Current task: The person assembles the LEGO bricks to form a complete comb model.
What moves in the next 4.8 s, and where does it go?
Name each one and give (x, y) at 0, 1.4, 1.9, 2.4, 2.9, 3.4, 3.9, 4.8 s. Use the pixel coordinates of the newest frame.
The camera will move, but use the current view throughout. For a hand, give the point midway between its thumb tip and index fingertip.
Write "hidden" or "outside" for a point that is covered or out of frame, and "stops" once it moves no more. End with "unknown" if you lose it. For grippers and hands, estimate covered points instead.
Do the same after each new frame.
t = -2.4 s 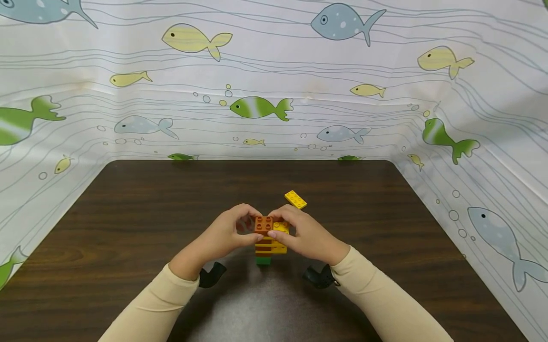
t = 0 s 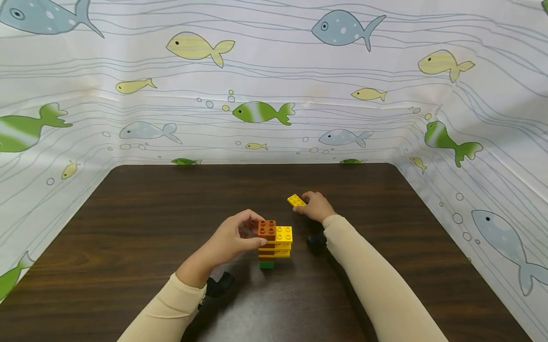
yellow flat LEGO plate: (297, 202) (294, 200) (292, 203) (289, 203) (286, 210) (279, 220) (275, 224) (275, 225)
right hand: (295, 204) (292, 203) (289, 206) (287, 206) (284, 215) (277, 225) (272, 228) (274, 230)

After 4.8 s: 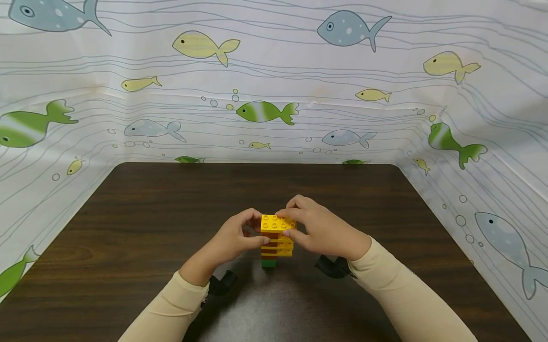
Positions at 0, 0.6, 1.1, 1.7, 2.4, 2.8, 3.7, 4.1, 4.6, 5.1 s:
yellow flat LEGO plate: (278, 224) (278, 224) (278, 224) (278, 225) (278, 225) (278, 224) (278, 224) (278, 225) (276, 217) (276, 197)
brown, yellow and green LEGO comb assembly: (274, 245) (273, 245) (273, 245) (273, 245) (273, 244) (274, 245) (274, 245) (274, 246) (273, 241) (272, 227)
left hand: (262, 234) (262, 233) (263, 227) (261, 228) (262, 227) (256, 226) (258, 245) (261, 247) (261, 243) (259, 228)
right hand: (277, 229) (276, 229) (276, 230) (276, 230) (276, 228) (287, 223) (285, 246) (283, 247) (282, 241) (282, 226)

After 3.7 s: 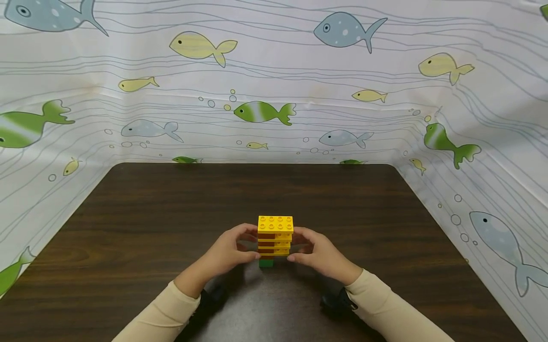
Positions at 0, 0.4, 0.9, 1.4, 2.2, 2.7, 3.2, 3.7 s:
yellow flat LEGO plate: (276, 224) (275, 224) (273, 217) (273, 197) (273, 186) (273, 186) (275, 189) (273, 194)
brown, yellow and green LEGO comb assembly: (271, 245) (272, 245) (270, 240) (270, 226) (270, 219) (271, 216) (273, 218) (271, 221)
left hand: (256, 245) (259, 247) (258, 242) (256, 228) (258, 217) stops
right hand: (282, 246) (280, 247) (280, 241) (280, 226) (280, 216) stops

